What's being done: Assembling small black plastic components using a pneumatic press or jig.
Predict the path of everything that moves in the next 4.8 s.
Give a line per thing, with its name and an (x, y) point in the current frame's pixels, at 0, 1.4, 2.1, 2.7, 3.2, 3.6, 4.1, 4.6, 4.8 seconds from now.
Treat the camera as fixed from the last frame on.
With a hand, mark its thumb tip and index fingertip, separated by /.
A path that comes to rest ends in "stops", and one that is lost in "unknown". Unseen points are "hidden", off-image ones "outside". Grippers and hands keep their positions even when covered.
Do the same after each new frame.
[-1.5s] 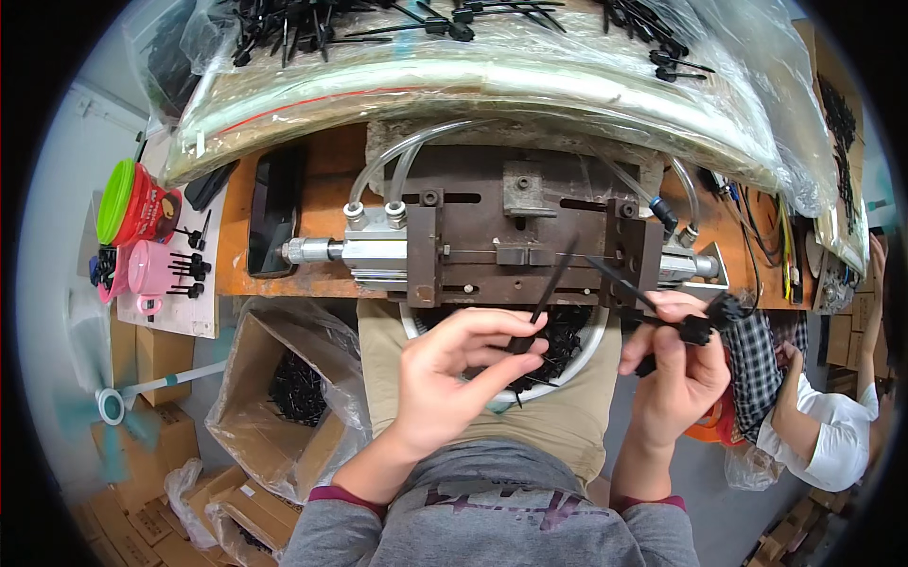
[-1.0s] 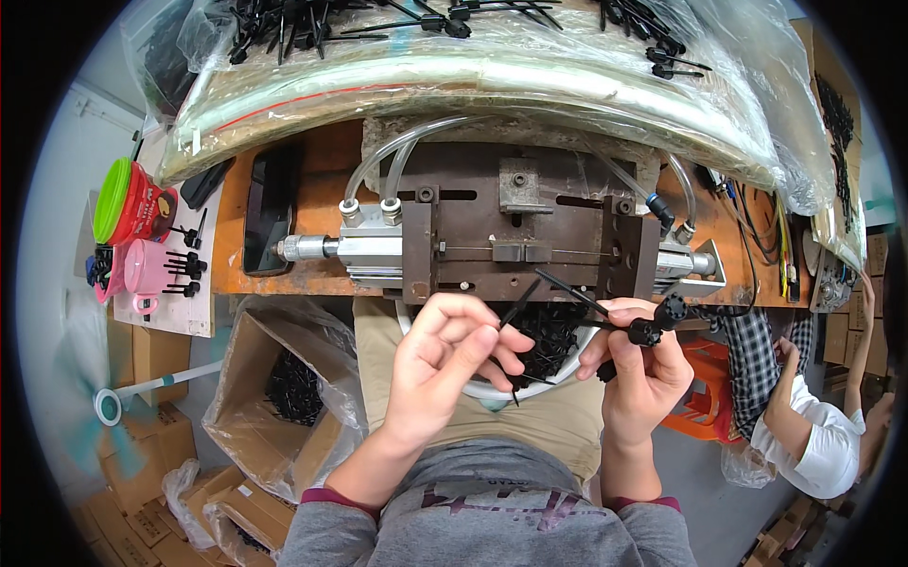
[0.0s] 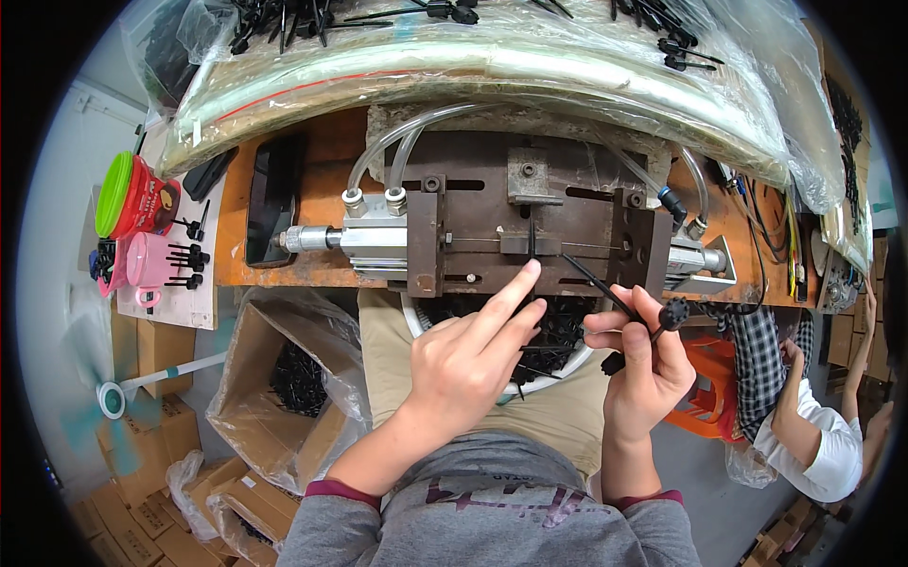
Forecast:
black plastic stem with knob: hidden (579, 423) (545, 381) (560, 390) (574, 398) (556, 389) hidden hidden hidden
small bunch of black plastic stems: (638, 320) (636, 309) (697, 301) (690, 304) (649, 305) (627, 315) (694, 354) (685, 330) (642, 306)
black plastic stem with knob: hidden hidden (546, 286) (532, 250) (530, 266) hidden hidden hidden hidden
black plastic stem with knob: hidden hidden hidden hidden hidden (563, 278) (532, 251) stops
left hand: (520, 333)/(536, 306) (570, 398)/(597, 374) (528, 362)/(543, 333) (522, 322)/(528, 297) (570, 362)/(583, 323) (551, 355)/(563, 324) (512, 321)/(522, 298) stops
right hand: (629, 325)/(630, 287) (633, 322)/(617, 279) (699, 310)/(688, 265) (691, 314)/(678, 270) (642, 319)/(631, 277) (599, 328)/(588, 289) (658, 332)/(659, 296) (661, 392)/(688, 324) (604, 357)/(640, 324)

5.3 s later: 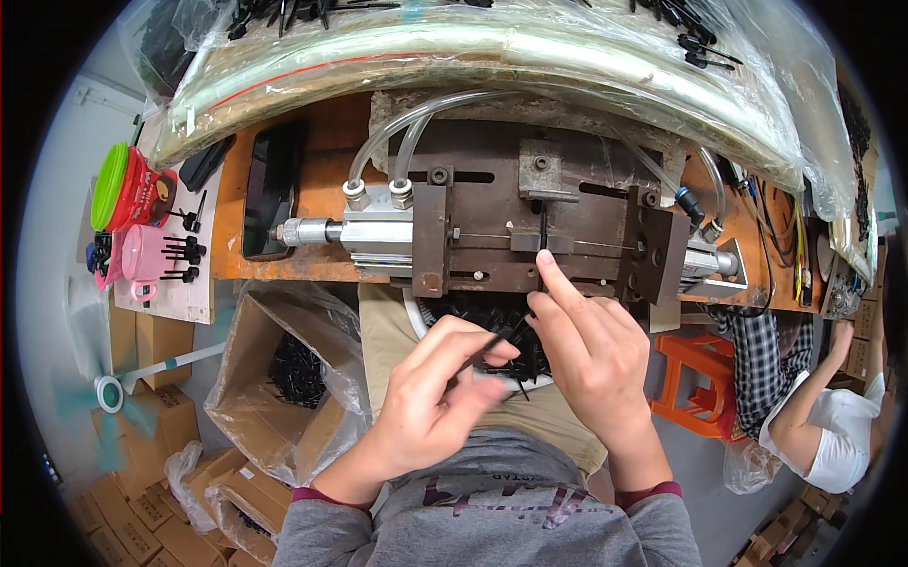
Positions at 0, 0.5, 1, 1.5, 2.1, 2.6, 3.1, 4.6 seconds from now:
black plastic stem with knob: (480, 354) (470, 323) (512, 354) (549, 403) (562, 374) (559, 373) (554, 367) hidden
left hand: (507, 375)/(507, 347) (457, 337)/(505, 349) (512, 395)/(507, 322) (525, 453)/(540, 427) (526, 442)/(537, 417) (522, 445)/(532, 417) (523, 434)/(534, 408) (459, 374)/(453, 369)
right hand: (547, 324)/(547, 300) (550, 315)/(545, 291) (565, 305)/(551, 296) (622, 293)/(597, 301) (606, 308)/(578, 312) (589, 330)/(565, 327) (577, 333)/(555, 336) (549, 389)/(546, 374)

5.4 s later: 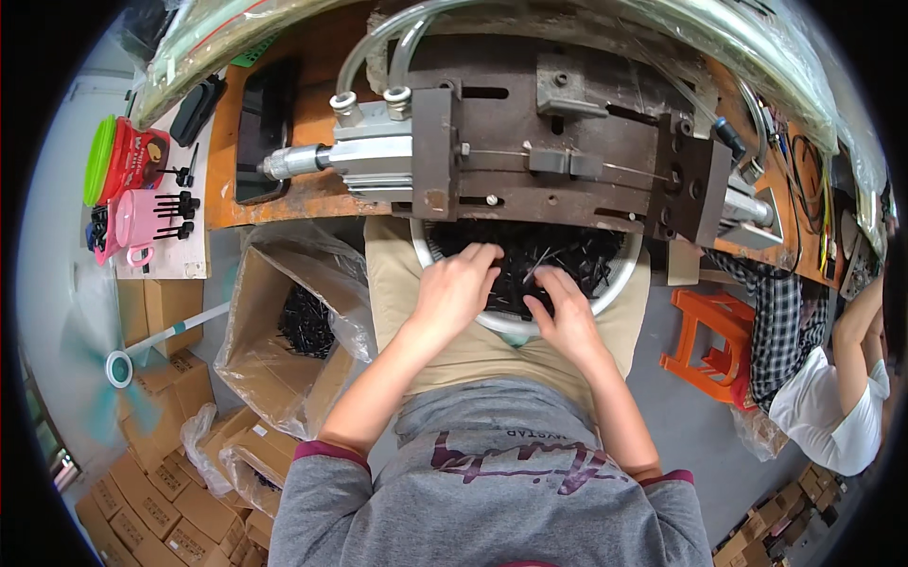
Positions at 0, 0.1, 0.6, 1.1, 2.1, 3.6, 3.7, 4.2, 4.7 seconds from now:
black smartphone: (264, 132) (264, 132) (273, 114) (282, 104) (245, 131) stops
left hand: (496, 274)/(496, 260) (469, 276)/(463, 270) (298, 119)/(239, 115) (304, 114)/(238, 105) outside outside outside outside (454, 532)/(381, 515)
right hand: (532, 300)/(538, 272) (545, 306)/(545, 284) (527, 331)/(520, 312) (530, 331)/(522, 313) (502, 359)/(493, 342) (493, 362)/(487, 353) (498, 359)/(493, 350) (500, 356)/(494, 348) (525, 346)/(520, 336)

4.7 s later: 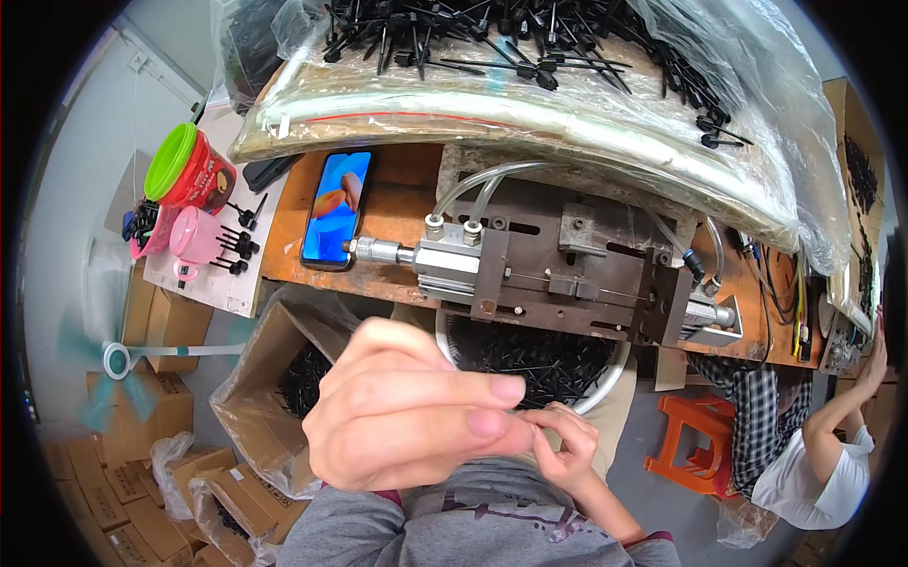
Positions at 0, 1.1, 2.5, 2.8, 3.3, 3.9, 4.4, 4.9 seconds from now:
left hand: (516, 469)/(499, 432) (503, 397)/(473, 382) (502, 409)/(493, 398) (504, 409)/(501, 407) (506, 412)/(511, 411) outside outside outside
right hand: (527, 422)/(524, 413) (564, 22)/(601, 9) (598, 64)/(581, 3) (629, 91)/(596, 27) (656, 81)/(632, 30) (659, 384)/(659, 335) (637, 452)/(603, 391) (604, 482)/(577, 430)

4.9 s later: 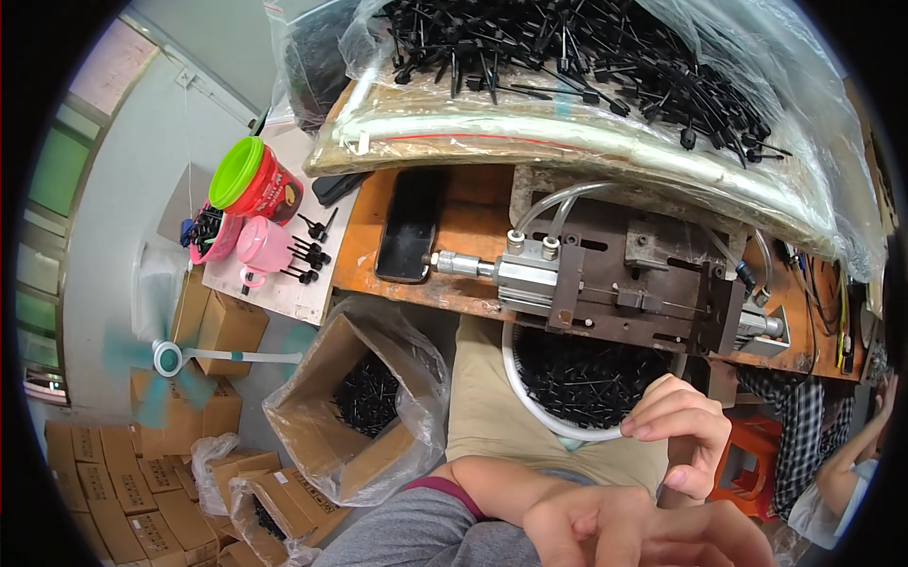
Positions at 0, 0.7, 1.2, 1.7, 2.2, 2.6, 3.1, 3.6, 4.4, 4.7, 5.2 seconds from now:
small bunch of black plastic stems: hidden hidden hidden hidden hidden hidden hidden hidden (713, 107) (719, 102) (777, 137)
left hand: outside outside (678, 525)/(671, 562) (660, 479)/outside (666, 473)/outside (628, 419)/(603, 419) (582, 351)/(587, 361) (581, 375)/(590, 383) (603, 405)/(604, 401) (586, 384)/(581, 407) (619, 448)/(581, 392)
right hand: (660, 482)/(637, 434) (662, 475)/(645, 433) (665, 479)/(647, 437) (668, 482)/(649, 440) (670, 486)/(652, 442) (686, 472)/(671, 429) (688, 474)/(678, 430) (702, 406)/(695, 377) (702, 114)/(705, 84) (705, 109)/(712, 92) (774, 124)/(766, 124)

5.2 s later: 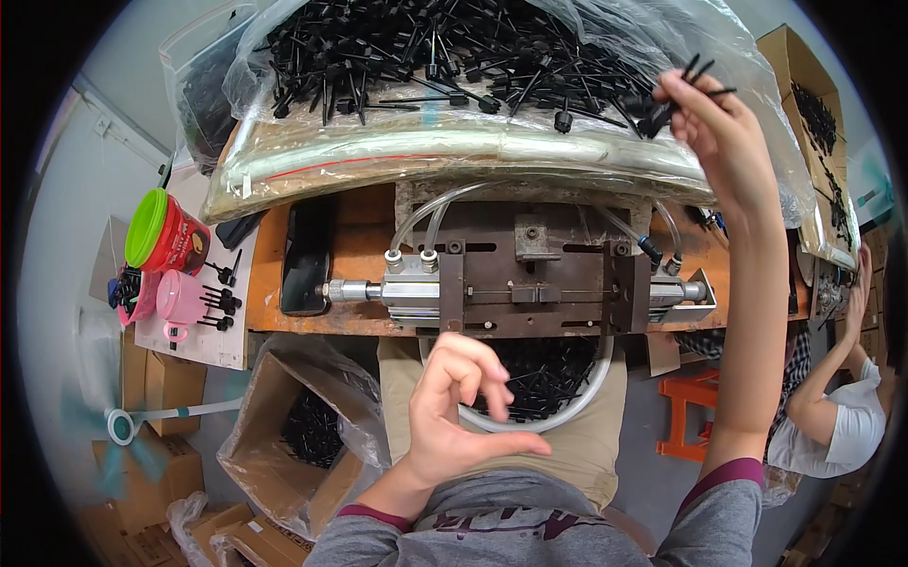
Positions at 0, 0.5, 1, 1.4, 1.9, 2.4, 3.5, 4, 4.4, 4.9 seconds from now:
small bunch of black plastic stems: (674, 102) (546, 333) (530, 346) (530, 343) (491, 358) (484, 356) (469, 357) (475, 356) (483, 355) (495, 358)
black plastic stem with knob: hidden hidden hidden (539, 352) (546, 313) (536, 302) (537, 299) (537, 298) (537, 298) hidden
left hand: (544, 445)/(488, 397) (552, 371)/(544, 309) (537, 359)/(556, 349) (527, 352)/(549, 349) (494, 371)/(505, 385) (492, 376)/(502, 387) (472, 369)/(493, 384) (482, 369)/(498, 374) (487, 368)/(508, 357) (501, 364)/(523, 362)
right hand: (669, 89)/(661, 91) (548, 355)/(544, 324) (542, 402)/(551, 377) (541, 395)/(553, 369) (550, 367)/(554, 347) (538, 366)/(533, 334) (537, 357)/(538, 336) (537, 356)/(537, 335) (537, 358)/(538, 333) (526, 411)/(523, 385)

